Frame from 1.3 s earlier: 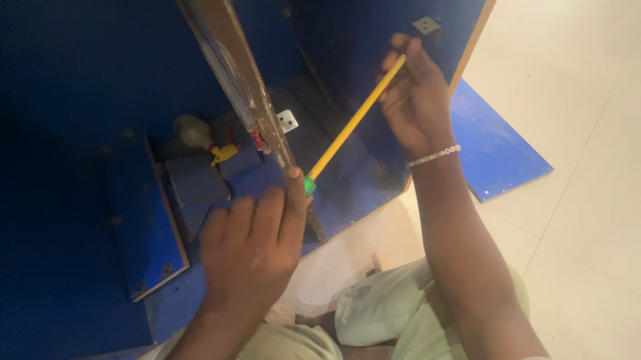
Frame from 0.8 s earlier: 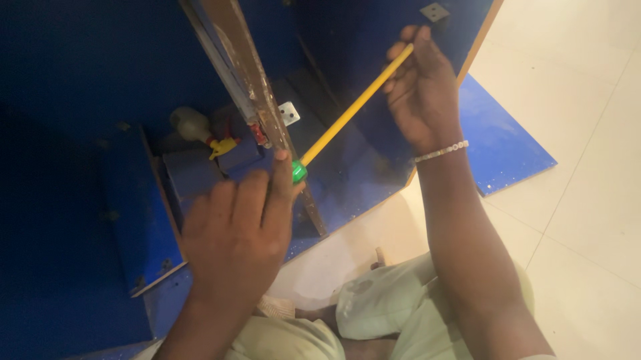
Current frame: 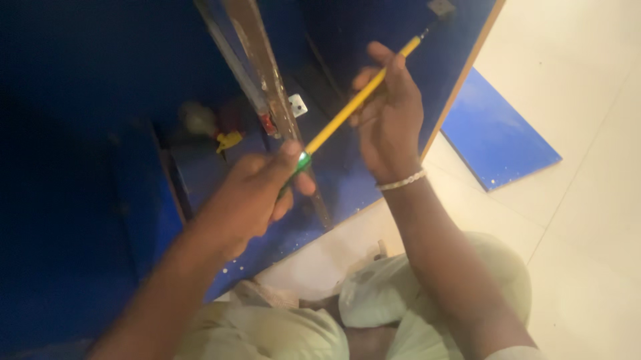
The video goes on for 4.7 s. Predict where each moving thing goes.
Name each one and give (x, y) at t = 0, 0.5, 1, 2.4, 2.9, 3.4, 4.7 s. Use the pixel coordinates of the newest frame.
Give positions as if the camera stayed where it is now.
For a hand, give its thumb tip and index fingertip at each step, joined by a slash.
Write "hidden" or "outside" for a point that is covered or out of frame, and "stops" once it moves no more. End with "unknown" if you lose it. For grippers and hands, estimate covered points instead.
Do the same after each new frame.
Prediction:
long yellow screwdriver with green handle: (339, 121) (343, 137) (350, 123) (347, 120) (361, 117) (374, 117) (390, 141)
left hand: (294, 148)/(305, 194) (312, 184)/(312, 206) (330, 187)/(299, 156) (257, 179)/(235, 133) (360, 221)/(331, 157) (348, 186)/(313, 128) (363, 202)/(354, 185)
right hand: (405, 57)/(377, 54) (403, 59)/(382, 67) (388, 73)/(371, 76) (275, 200)/(273, 197) (284, 209)/(265, 186) (292, 198)/(291, 186) (417, 104)/(398, 89)

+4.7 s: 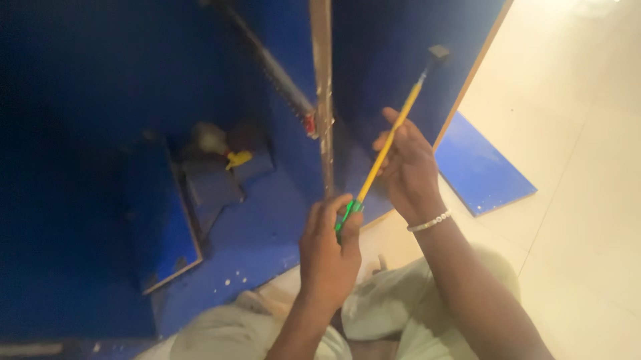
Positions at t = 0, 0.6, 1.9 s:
long yellow screwdriver with green handle: (379, 162) (416, 197) (387, 162)
left hand: (356, 216)/(347, 200) (435, 237)/(440, 227) (408, 196)/(407, 185)
right hand: (401, 130)/(384, 117) (400, 197)/(395, 172) (391, 168)/(378, 156)

